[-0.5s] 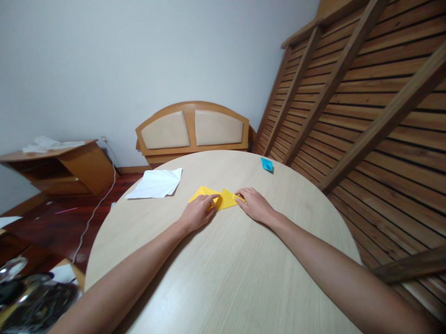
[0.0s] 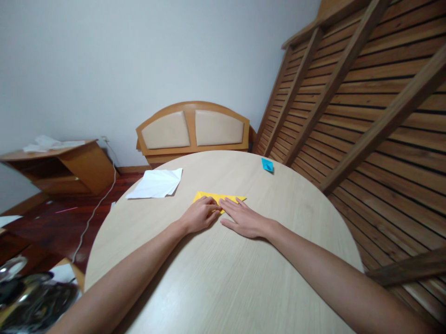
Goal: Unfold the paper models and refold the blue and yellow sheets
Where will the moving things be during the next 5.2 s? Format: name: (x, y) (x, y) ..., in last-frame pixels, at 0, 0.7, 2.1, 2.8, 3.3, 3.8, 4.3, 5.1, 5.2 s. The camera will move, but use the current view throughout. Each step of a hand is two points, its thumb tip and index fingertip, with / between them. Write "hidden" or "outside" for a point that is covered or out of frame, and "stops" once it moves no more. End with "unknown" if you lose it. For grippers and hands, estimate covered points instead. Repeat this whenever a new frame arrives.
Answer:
yellow origami paper: (219, 200) (222, 212) (223, 209) (223, 205) (220, 200) (220, 195) (224, 200) (222, 209) (222, 209)
left hand: (220, 212)/(223, 212) (218, 213)/(226, 204) (220, 220)/(223, 207) (213, 220)/(217, 217) (213, 202)/(212, 200) (208, 196)/(210, 195) (204, 202)/(219, 199) (220, 208)/(222, 205) (220, 209)/(224, 207)
right hand: (221, 222)/(216, 204) (227, 221)/(221, 215) (229, 221)/(221, 214) (230, 218)/(225, 211) (232, 204)/(227, 204) (237, 195)/(229, 194) (242, 195)/(232, 195) (227, 210)/(224, 207) (227, 210)/(226, 209)

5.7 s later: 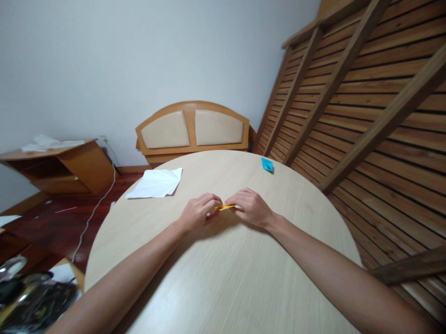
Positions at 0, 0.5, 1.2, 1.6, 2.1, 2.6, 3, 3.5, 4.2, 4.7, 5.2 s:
left hand: (217, 209)/(222, 208) (212, 209)/(215, 212) (217, 218)/(219, 216) (211, 213)/(221, 213) (224, 225)/(223, 211) (221, 223)/(223, 209) (220, 223)/(225, 210) (221, 222)/(224, 211) (219, 214)/(220, 214) (216, 208)/(226, 202) (210, 203)/(220, 193)
right hand: (231, 207)/(225, 208) (231, 206)/(227, 207) (233, 215)/(232, 218) (232, 221)/(226, 216) (236, 221)/(223, 217) (234, 218)/(224, 212) (235, 216)/(226, 210) (234, 214)/(227, 211) (232, 210)/(231, 212) (231, 209)/(226, 205) (229, 209)/(225, 195)

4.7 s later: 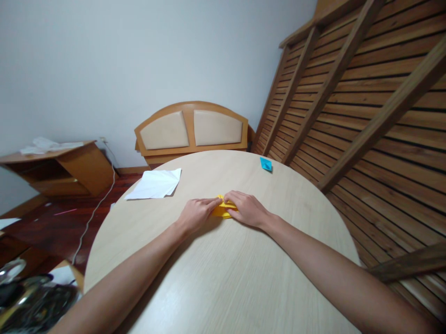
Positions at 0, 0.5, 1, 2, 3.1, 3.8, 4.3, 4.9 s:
yellow origami paper: (222, 208) (221, 204) (219, 204) (211, 211) (225, 216) (227, 207) stops
left hand: (213, 208)/(223, 202) (208, 203)/(218, 193) (205, 196)/(212, 189) (200, 200)/(208, 196) (219, 219)/(229, 211) (217, 215)/(225, 206) (216, 211)/(219, 201) (216, 213)/(223, 206)
right hand: (228, 209)/(224, 205) (225, 209)/(222, 195) (230, 189)/(225, 190) (218, 219)/(211, 202) (226, 215)/(221, 201) (231, 208)/(231, 194) (227, 215)/(221, 201) (231, 217)/(224, 203)

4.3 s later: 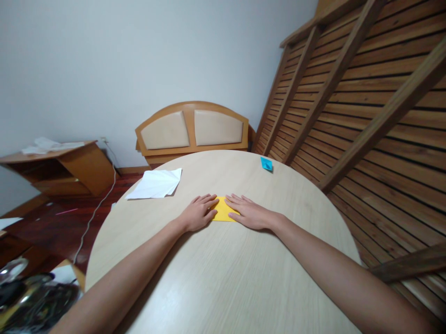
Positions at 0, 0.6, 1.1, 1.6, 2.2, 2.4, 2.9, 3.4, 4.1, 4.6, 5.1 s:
left hand: (216, 211)/(220, 200) (217, 213)/(223, 205) (217, 213)/(224, 211) (220, 219)/(224, 214) (217, 213)/(220, 213) (216, 213)/(219, 213) (220, 218)/(227, 216) (221, 221)/(228, 215) (221, 223)/(229, 216) (220, 223)/(227, 214) (212, 216)/(217, 207)
right hand: (227, 215)/(222, 201) (231, 217)/(224, 203) (235, 227)/(226, 208) (235, 219)/(229, 213) (233, 206)/(230, 207) (233, 205)/(227, 199) (234, 203)/(230, 199) (226, 219)/(224, 196) (230, 208)/(230, 191) (228, 213)/(224, 206) (232, 214)/(224, 207)

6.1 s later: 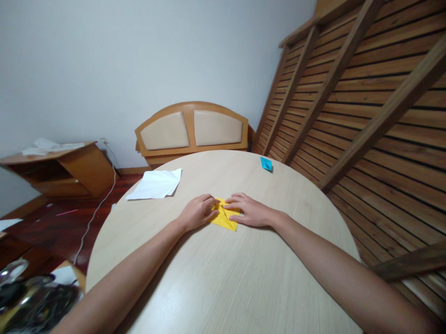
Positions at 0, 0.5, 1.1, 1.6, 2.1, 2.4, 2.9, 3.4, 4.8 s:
yellow origami paper: (224, 213) (224, 212) (224, 211) (224, 210) (223, 210) (224, 210) (225, 206) (224, 204) (224, 202)
left hand: (218, 211)/(220, 205) (219, 213)/(223, 214) (226, 224)/(222, 209) (221, 215)/(222, 207) (222, 222)/(222, 209) (220, 219)/(222, 210) (220, 221)/(223, 210) (219, 217)/(223, 211) (215, 204)/(214, 206)
right hand: (230, 219)/(222, 209) (228, 218)/(222, 207) (228, 218)/(221, 206) (225, 222)/(221, 205) (225, 228)/(221, 204) (228, 220)/(223, 204) (227, 220)/(222, 209) (228, 214)/(223, 208) (229, 205)/(226, 202)

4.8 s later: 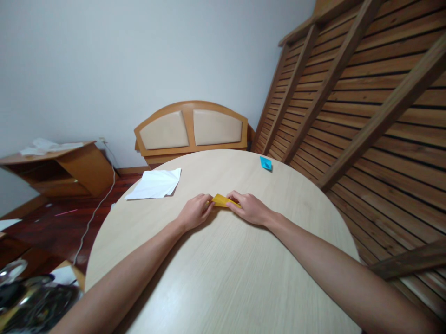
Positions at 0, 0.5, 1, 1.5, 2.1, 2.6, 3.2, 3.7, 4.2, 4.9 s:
yellow origami paper: (223, 201) (222, 202) (222, 208) (227, 210) (224, 204) (224, 204) (224, 203) (225, 203) (225, 208) (225, 208)
left hand: (214, 204)/(213, 206) (215, 199)/(215, 201) (216, 201)/(216, 199) (221, 216)/(225, 208) (220, 216)/(223, 214) (219, 209)/(222, 209) (217, 213)/(225, 213) (220, 213)/(223, 210) (221, 218)/(222, 208) (223, 223)/(225, 210)
right hand: (228, 204)/(225, 201) (226, 201)/(224, 197) (226, 203)/(227, 198) (231, 205)/(229, 194) (231, 208)/(228, 209) (230, 212)/(229, 213) (232, 210)/(226, 213) (231, 217)/(228, 218) (238, 211)/(225, 210) (238, 208)/(229, 210)

